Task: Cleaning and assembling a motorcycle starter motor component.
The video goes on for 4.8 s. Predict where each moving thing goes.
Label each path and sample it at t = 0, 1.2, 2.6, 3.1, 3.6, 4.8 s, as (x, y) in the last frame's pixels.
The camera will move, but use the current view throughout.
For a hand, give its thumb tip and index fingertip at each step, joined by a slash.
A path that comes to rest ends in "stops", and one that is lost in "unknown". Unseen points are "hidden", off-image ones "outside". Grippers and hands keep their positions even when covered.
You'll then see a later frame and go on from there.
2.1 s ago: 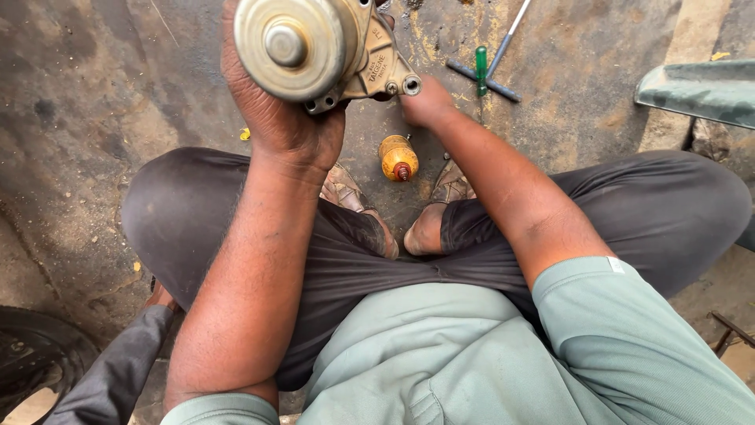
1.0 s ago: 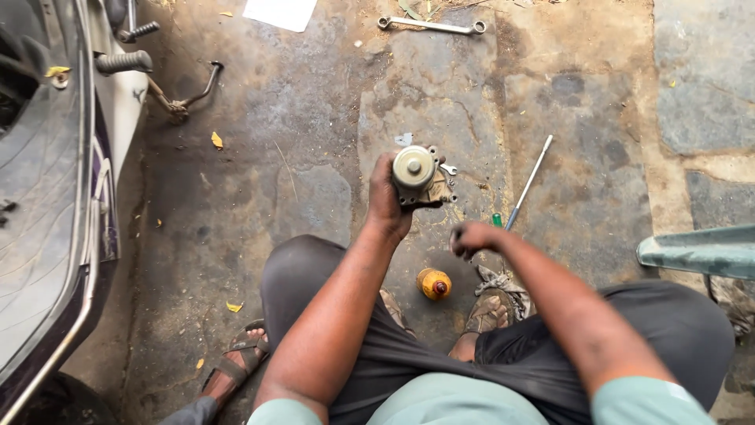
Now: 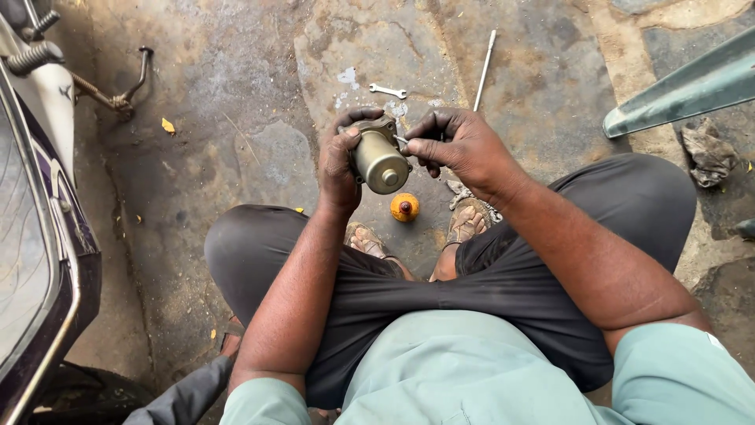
metal starter motor: (379, 157) (390, 152) (376, 142) (384, 120) (390, 126) (392, 131)
small metal screw: (400, 139) hidden (426, 117) (391, 161) hidden hidden
left hand: (354, 135)/(371, 110) (363, 132)/(399, 133) (348, 128)/(372, 125) (351, 116)/(373, 116) (355, 118)/(373, 117) (356, 128)/(369, 127)
right hand: (410, 146)/(410, 142) (410, 154)/(405, 140) (441, 109)/(433, 103) (397, 161)/(392, 151) (391, 169)/(391, 160) (378, 178)/(397, 170)

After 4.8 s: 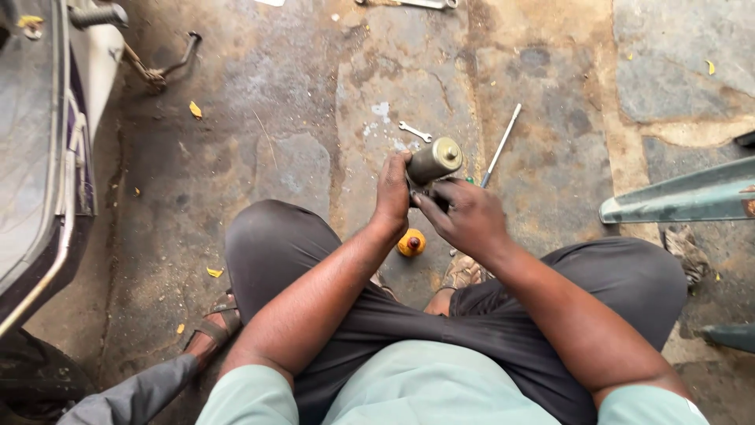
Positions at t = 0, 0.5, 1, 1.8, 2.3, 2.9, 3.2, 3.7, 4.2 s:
metal starter motor: (433, 165) (428, 157) (419, 160) (446, 202) (463, 218) stops
small metal screw: hidden hidden hidden (491, 133) (477, 176) hidden hidden hidden hidden
left hand: (402, 154)/(412, 157) (397, 148)/(411, 151) (391, 145)/(413, 145) (432, 160)/(450, 175) (451, 160)/(470, 192) (449, 162)/(460, 190) (456, 169)/(456, 189) (451, 167)/(451, 180) (452, 171)/(452, 182)

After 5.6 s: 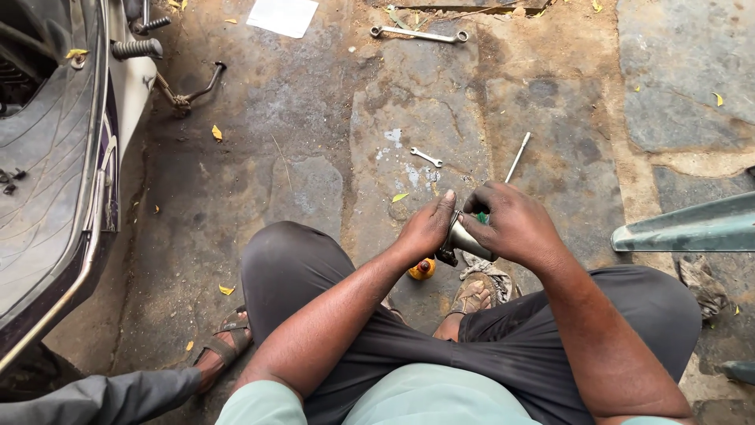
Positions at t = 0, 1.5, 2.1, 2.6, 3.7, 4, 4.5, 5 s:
metal starter motor: (465, 240) (466, 242) (465, 244) (466, 242) (422, 179) (432, 167) (426, 162) (444, 192)
green-handled screwdriver: (483, 218) (483, 218) (483, 218) (483, 218) (483, 218) (489, 195) (505, 137) (530, 201)
left hand: (450, 194)/(451, 206) (452, 197)/(452, 207) (453, 197)/(451, 211) (453, 196)/(451, 204) (398, 155)/(430, 161) (400, 144)/(437, 148) (399, 137)/(439, 142) (426, 164)/(457, 177)
right hand: (462, 218)/(473, 209) (464, 215)/(474, 212) (463, 216)/(476, 214) (465, 220)/(476, 211) (505, 196)/(511, 192) (487, 217)/(490, 205) (518, 121)/(522, 113) (568, 174)/(630, 143)

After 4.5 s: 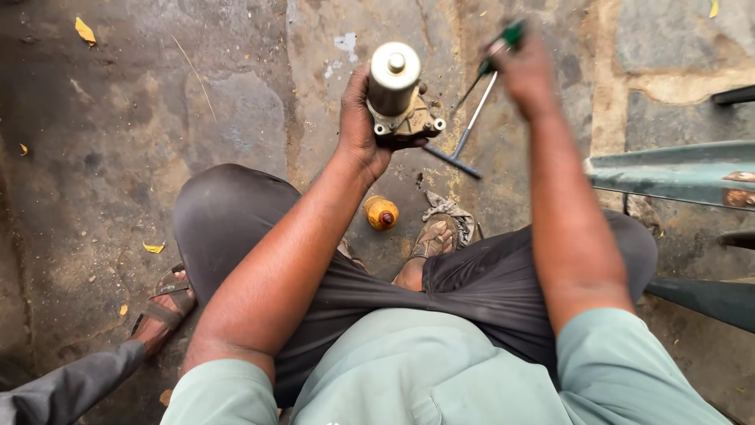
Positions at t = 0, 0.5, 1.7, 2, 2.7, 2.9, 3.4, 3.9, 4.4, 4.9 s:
metal starter motor: (398, 92) (418, 130) (416, 151) (414, 148) (410, 145) (406, 138) (403, 166) (454, 224) (581, 211) (553, 198)
green-handled screwdriver: (488, 64) (559, 120) (529, 136) (523, 137) (506, 135) (565, 134) (453, 189) (519, 218) (625, 269) (590, 256)
black smartphone: hidden hidden hidden hidden outside outside outside outside outside (243, 310)
left hand: (366, 59)/(412, 68) (398, 95)/(432, 112) (404, 117)/(425, 133) (401, 115)/(418, 127) (396, 116)/(410, 127) (390, 110)/(405, 116) (382, 146)/(373, 134) (406, 321)/(325, 227) outside (293, 379)/(249, 344)
right hand: (495, 44)/(500, 34) (574, 116)/(661, 81) (514, 129)/(562, 73) (506, 136)/(546, 80) (500, 129)/(538, 79) (587, 93)/(621, 63) (404, 212)/(422, 147) (471, 223)/(469, 185) (659, 206)/(639, 173) (629, 186)/(605, 160)

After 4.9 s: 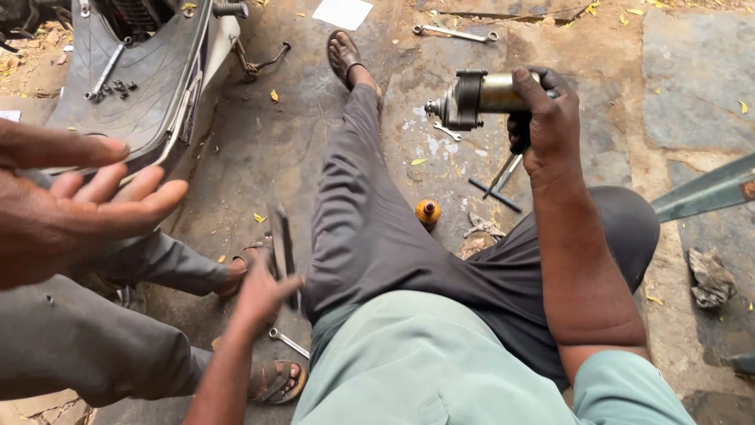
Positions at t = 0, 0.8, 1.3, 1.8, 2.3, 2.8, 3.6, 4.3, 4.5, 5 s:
metal starter motor: (486, 98) (472, 107) (468, 108) (467, 112) (459, 123) (450, 120) (462, 96) (459, 133) (462, 130) (465, 133)
green-handled screwdriver: (518, 142) (509, 149) (508, 146) (506, 148) (501, 161) (503, 154) (500, 98) (524, 60) (516, 63) (513, 67)
black smartphone: (283, 254) (319, 291) hidden hidden hidden hidden hidden hidden hidden hidden
left hand: (301, 282)/(279, 249) (326, 317)/(316, 272) (327, 300)/(314, 270) (331, 328)/(323, 283) (344, 260)/(333, 235) (303, 211)/(300, 190) (473, 118)/(446, 78) (454, 149)/(446, 128) (458, 142)/(452, 124) (459, 146)/(452, 128)
right hand: (522, 72)/(519, 74) (505, 80)/(503, 81) (499, 81)/(502, 80) (496, 87)/(499, 86) (483, 96)/(487, 95) (480, 94)/(480, 90) (464, 93)/(484, 83) (545, 59)/(581, 43) (531, 62)/(563, 50) (532, 65)/(562, 55)

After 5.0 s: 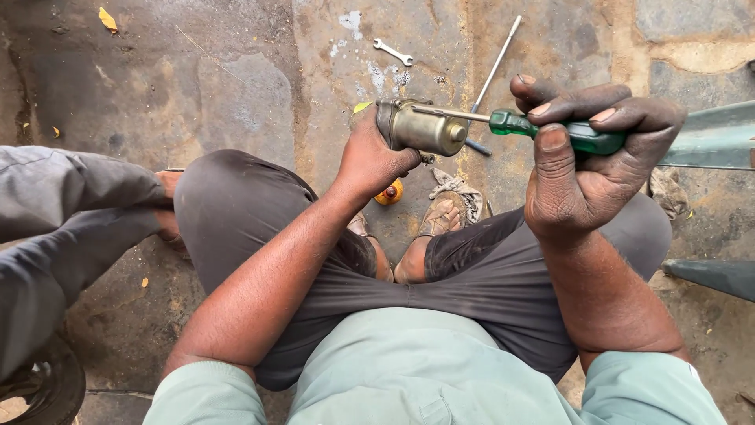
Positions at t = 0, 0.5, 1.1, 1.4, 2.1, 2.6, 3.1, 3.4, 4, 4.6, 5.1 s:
metal starter motor: (422, 130) (427, 136) (426, 138) (420, 133) (416, 136) (423, 131) (427, 126) (422, 127) (420, 121) (428, 139) (380, 107)
green-handled screwdriver: (512, 123) (506, 123) (502, 125) (491, 113) (487, 101) (486, 108) (486, 102) (484, 103) (478, 99) (486, 116) (477, 175)
left hand: (418, 155)/(402, 119) (419, 161)/(401, 121) (419, 161)/(403, 124) (415, 161)/(403, 125) (411, 158)/(391, 125) (417, 162)/(397, 130) (420, 159)/(396, 127) (417, 159)/(395, 124) (415, 154)/(393, 119) (402, 115)/(428, 116) (351, 82)/(383, 91)
right hand: (546, 126)/(600, 124) (541, 126)/(595, 118) (529, 127)/(579, 120) (499, 115)/(535, 77) (506, 96)/(548, 49) (501, 99)/(534, 45) (511, 106)/(541, 70) (503, 106)/(541, 63) (494, 101)/(532, 79) (499, 114)/(542, 86) (493, 179)/(542, 163)

